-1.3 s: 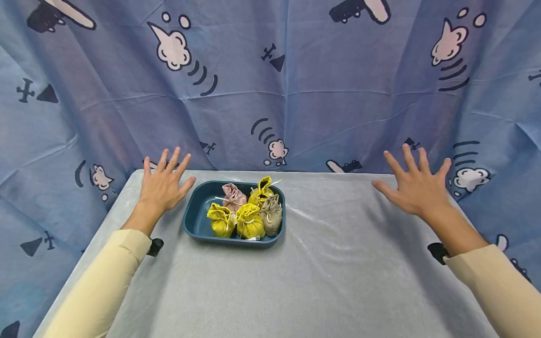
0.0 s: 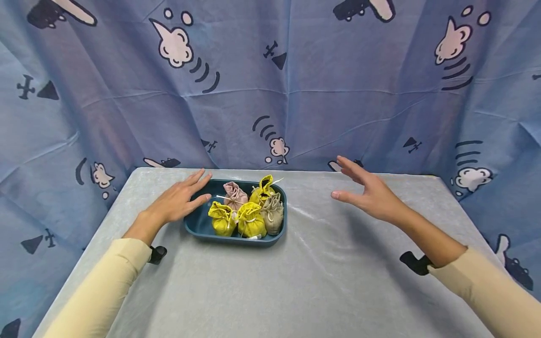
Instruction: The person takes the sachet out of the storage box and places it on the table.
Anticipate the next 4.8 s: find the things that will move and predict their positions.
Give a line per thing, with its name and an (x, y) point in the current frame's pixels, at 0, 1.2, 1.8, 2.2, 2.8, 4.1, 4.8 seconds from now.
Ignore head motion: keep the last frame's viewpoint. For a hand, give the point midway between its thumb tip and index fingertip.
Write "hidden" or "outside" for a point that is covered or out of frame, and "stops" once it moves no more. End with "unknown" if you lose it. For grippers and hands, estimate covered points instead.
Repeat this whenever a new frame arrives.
grey-brown cloth sachet: (273, 215) (273, 215) (273, 215) (273, 215) (272, 216) (275, 204) (318, 194)
right hand: (343, 175) (299, 199) (284, 199) (277, 203) (274, 204) (283, 189) (328, 180)

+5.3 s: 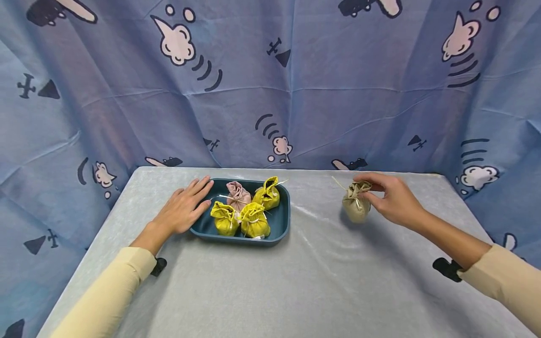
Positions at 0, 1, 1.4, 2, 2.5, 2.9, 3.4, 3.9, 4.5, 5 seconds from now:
grey-brown cloth sachet: (357, 204) (370, 212) (369, 206) stops
yellow cloth sachet: (267, 194) (267, 194) (267, 194) (267, 194) (267, 194) (267, 194) (267, 195) (267, 197) (273, 198) (286, 191)
right hand: (365, 189) (377, 197) (359, 189) (311, 188) (289, 184) (278, 188) (270, 194) (275, 195) (281, 192) (297, 183)

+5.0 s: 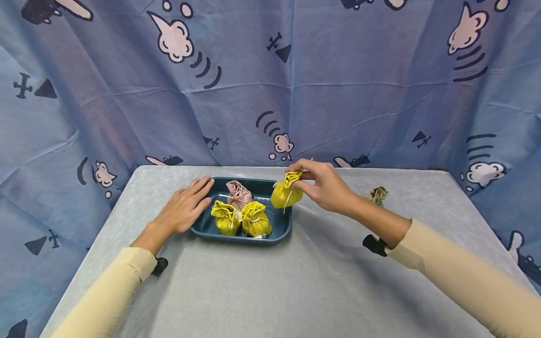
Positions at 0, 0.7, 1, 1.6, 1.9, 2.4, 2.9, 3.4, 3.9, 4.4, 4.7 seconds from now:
yellow cloth sachet: (287, 192) (333, 195) (341, 198) (344, 207) stops
right hand: (299, 182) (345, 185) (352, 190) (356, 197) (354, 198) (340, 190) (312, 192) (282, 203) (264, 212) (257, 218) (254, 219)

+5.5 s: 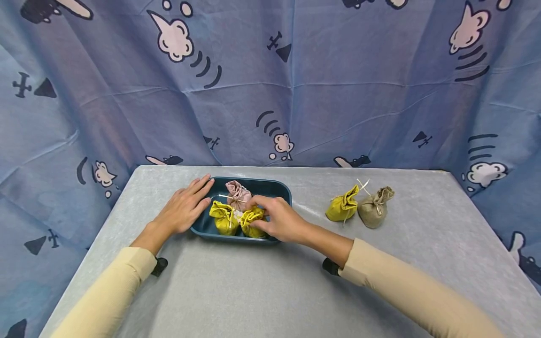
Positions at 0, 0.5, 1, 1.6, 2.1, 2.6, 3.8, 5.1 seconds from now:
yellow cloth sachet: (253, 223) (254, 223) (264, 212) (280, 197) (301, 188) (314, 190) (306, 197) (306, 197)
right hand: (257, 220) (263, 215) (271, 202) (289, 186) (312, 177) (324, 179) (314, 186) (239, 209)

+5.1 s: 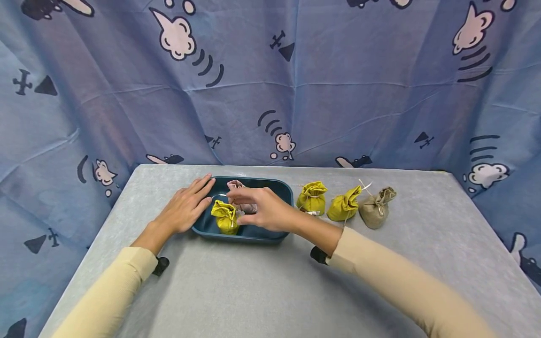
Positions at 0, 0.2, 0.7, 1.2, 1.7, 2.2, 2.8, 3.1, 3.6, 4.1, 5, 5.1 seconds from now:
yellow cloth sachet: (226, 218) (226, 218) (226, 218) (224, 218) (228, 219) (234, 218) (264, 213) (286, 210) (312, 220) (338, 234) (352, 235) (352, 235)
right hand: (241, 209) (237, 210) (232, 213) (233, 214) (235, 213) (240, 207) (271, 199) (294, 196) (321, 206) (345, 219) (359, 220) (358, 220)

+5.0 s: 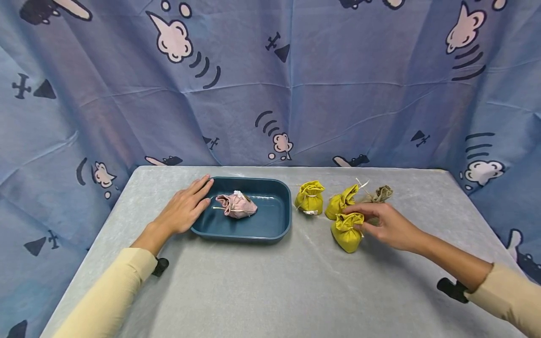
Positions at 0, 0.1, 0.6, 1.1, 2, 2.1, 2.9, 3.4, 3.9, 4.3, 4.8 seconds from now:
yellow cloth sachet: (347, 233) (347, 233) (325, 243) stops
pink cloth sachet: (238, 205) (238, 205) (238, 205) (238, 205) (238, 205) (238, 205) (238, 205) (228, 204) (227, 208) (233, 208) (244, 209)
right hand: (355, 219) (355, 218) (334, 208) (290, 207) (254, 201) (251, 200) (235, 203) (230, 206) (232, 207) (237, 202) (247, 194)

